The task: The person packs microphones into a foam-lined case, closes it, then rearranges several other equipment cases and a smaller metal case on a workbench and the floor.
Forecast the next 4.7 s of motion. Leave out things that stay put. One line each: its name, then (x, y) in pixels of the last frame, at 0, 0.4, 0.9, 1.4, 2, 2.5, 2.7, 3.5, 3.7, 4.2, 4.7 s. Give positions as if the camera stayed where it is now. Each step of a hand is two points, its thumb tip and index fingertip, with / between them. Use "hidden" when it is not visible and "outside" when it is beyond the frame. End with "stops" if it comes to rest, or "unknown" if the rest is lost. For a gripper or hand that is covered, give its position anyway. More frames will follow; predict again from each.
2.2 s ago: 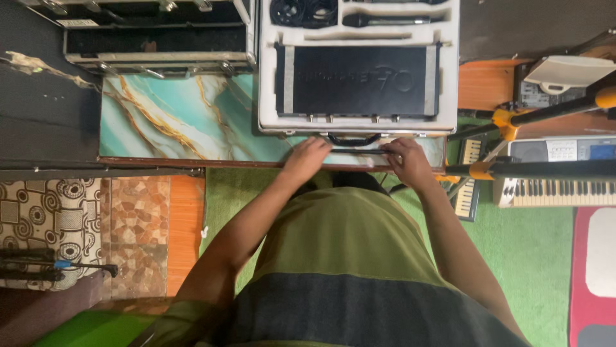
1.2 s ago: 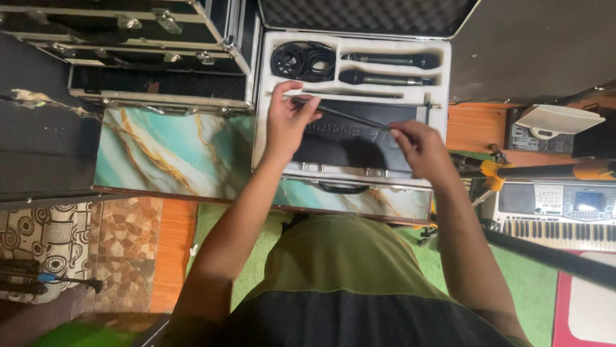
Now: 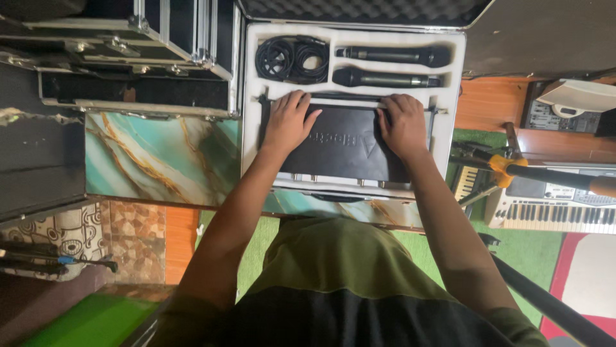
gold QA Electronic microphone case: (348, 106) (348, 106) (348, 106) (348, 106) (348, 106) (348, 106) (351, 84) (354, 111) (357, 116) (356, 101) (352, 106)
left hand: (320, 111)/(309, 94) (324, 117)/(310, 95) (276, 210)/(266, 187) (232, 239)/(218, 215) (277, 195)/(257, 164) outside outside (321, 81)/(301, 47) (309, 162)/(305, 138) (299, 198)/(316, 182) (282, 198)/(290, 179)
right hand: (381, 109)/(385, 97) (379, 116)/(388, 97) (377, 199)/(383, 180) (373, 231)/(384, 211) (415, 180)/(433, 152) outside outside (416, 100)/(459, 66) (390, 181)/(407, 153) (362, 215)/(367, 204) (361, 216)/(369, 191)

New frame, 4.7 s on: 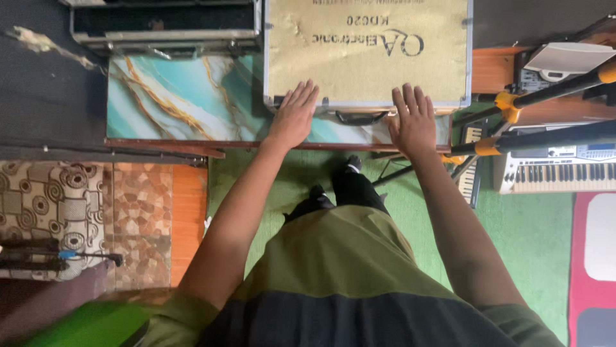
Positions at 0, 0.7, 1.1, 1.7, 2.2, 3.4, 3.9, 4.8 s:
gold QA Electronic microphone case: (368, 34) (368, 56) (366, 62) (366, 62) (366, 62) (367, 9) outside outside
left hand: (312, 104)/(319, 82) (293, 93)/(300, 72) (303, 117)/(305, 72) (303, 112)/(302, 73) (307, 112)/(302, 74) (296, 77)/(257, 59) (294, 38)/(243, 19) (293, 28)/outside
right hand: (389, 121)/(397, 88) (429, 95)/(436, 73) (428, 116)/(441, 78) (430, 115)/(442, 81) (426, 113)/(443, 78) (459, 64)/(473, 55) (459, 21)/(472, 10) (488, 10)/outside

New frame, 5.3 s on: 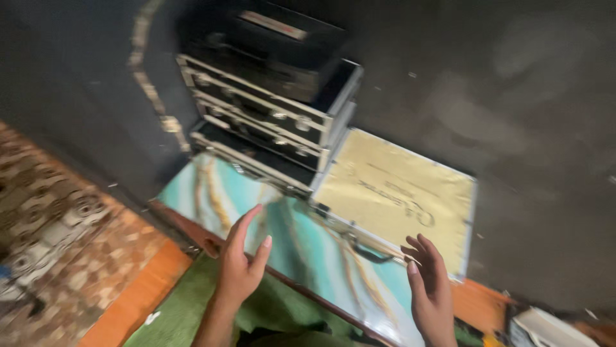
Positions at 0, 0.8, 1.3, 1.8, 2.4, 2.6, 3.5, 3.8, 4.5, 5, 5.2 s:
black plastic case with red-lettered label: (268, 37) (268, 37) (268, 37) (268, 37) (268, 37) (268, 37) (265, 33) (271, 40) (364, 176) (381, 206) (363, 178)
left hand: (268, 237)/(257, 207) (62, 265)/(48, 236) (98, 191)/(83, 169) (143, 117)/(143, 98) (168, 45)/(167, 29) (173, 34)/(167, 18) (184, 16)/(186, 17) (178, 39)/(176, 30) (255, 145)/(262, 121) (278, 175)/(282, 150) (257, 153)/(260, 130)
right hand: (411, 267)/(419, 239) (249, 230)/(257, 203) (260, 171)/(265, 149) (267, 142)/(279, 124) (282, 113)/(300, 99) (295, 93)/(313, 84) (316, 74)/(330, 68) (317, 91)/(340, 75) (406, 290)/(450, 262) (440, 313)/(464, 290) (422, 265)/(442, 242)

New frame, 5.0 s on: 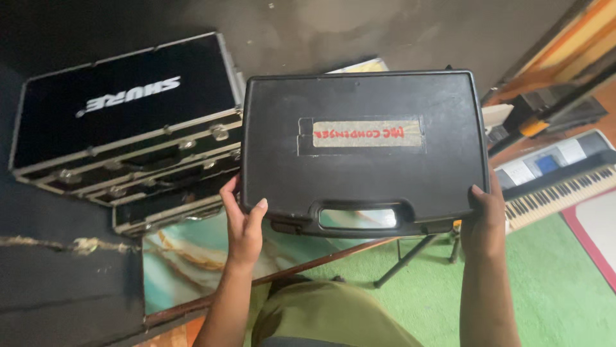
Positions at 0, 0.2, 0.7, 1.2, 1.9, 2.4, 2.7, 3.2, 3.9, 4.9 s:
black plastic case with red-lettered label: (362, 147) (327, 138) (220, 165) (211, 222) (228, 251) (227, 252) (224, 247) stops
left hand: (263, 202)/(243, 177) (226, 202)/(205, 179) (125, 258)/(94, 241) (132, 336)/(99, 320) (172, 325)/(151, 313) (167, 308)/(145, 301) (132, 302)/(98, 286) (92, 280)/(56, 254) (17, 142)/outside (42, 153)/(22, 165)
right hand: (477, 191)/(473, 158) (437, 169)/(432, 137) (317, 176)/(314, 143) (309, 217)/(311, 188) (301, 247)/(305, 227) (293, 250)/(300, 225) (281, 231)/(281, 199) (260, 208)/(259, 172) (199, 86)/(205, 54) (253, 87)/(245, 76)

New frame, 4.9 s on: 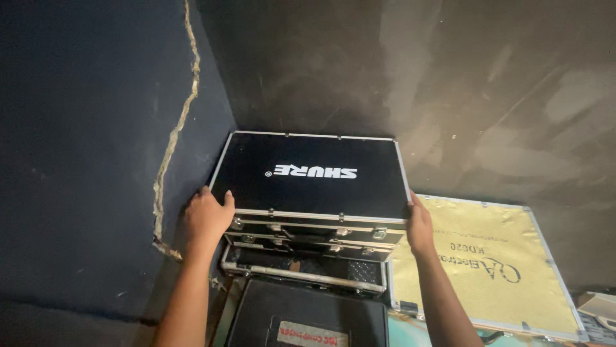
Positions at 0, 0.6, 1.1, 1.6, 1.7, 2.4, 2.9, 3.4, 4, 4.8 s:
black Shure case with aluminium trim: (312, 173) (313, 172) (324, 201) (352, 227) (377, 234) (511, 270) (508, 282) (484, 262) (490, 253) (485, 221)
left hand: (228, 193)/(208, 194) (208, 211)/(215, 215) (188, 229)/(214, 227) (233, 273)/(242, 267) (258, 284)/(267, 275) (398, 289)/(397, 277) (403, 294)/(396, 284) (400, 279)/(374, 266) (468, 314)/(458, 269) (457, 262)/(447, 223)
right hand: (413, 203)/(405, 188) (422, 195)/(392, 194) (439, 223)/(417, 224) (487, 267)/(465, 256) (531, 283)/(510, 270) outside outside outside/(589, 290) (561, 322)/(578, 290) (535, 271)/(558, 244)

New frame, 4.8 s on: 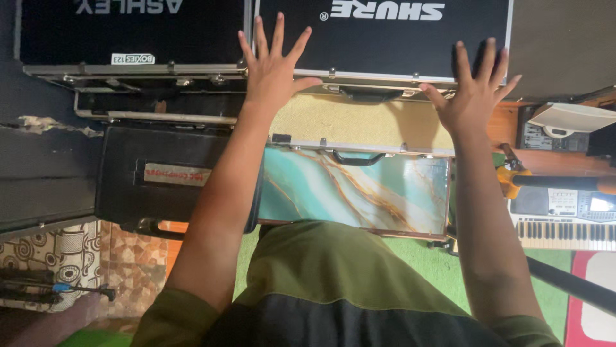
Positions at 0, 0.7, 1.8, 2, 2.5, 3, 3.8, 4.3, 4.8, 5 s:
black plastic case with red-lettered label: (176, 179) (176, 179) (176, 178) (183, 175) (166, 181) (54, 178) (90, 23) outside outside outside
left hand: (321, 85)/(310, 28) (122, 199)/(77, 152) (114, 177)/(96, 154) (115, 175)/(104, 154) (77, 183)/(74, 158) outside outside outside outside outside
right hand: (418, 89)/(460, 46) (264, 176)/(271, 134) (238, 194)/(263, 173) (245, 194)/(267, 180) (252, 200)/(264, 178) (189, 224)/(212, 168) (218, 38)/(228, 8) outside (110, 26)/outside (115, 26)/outside

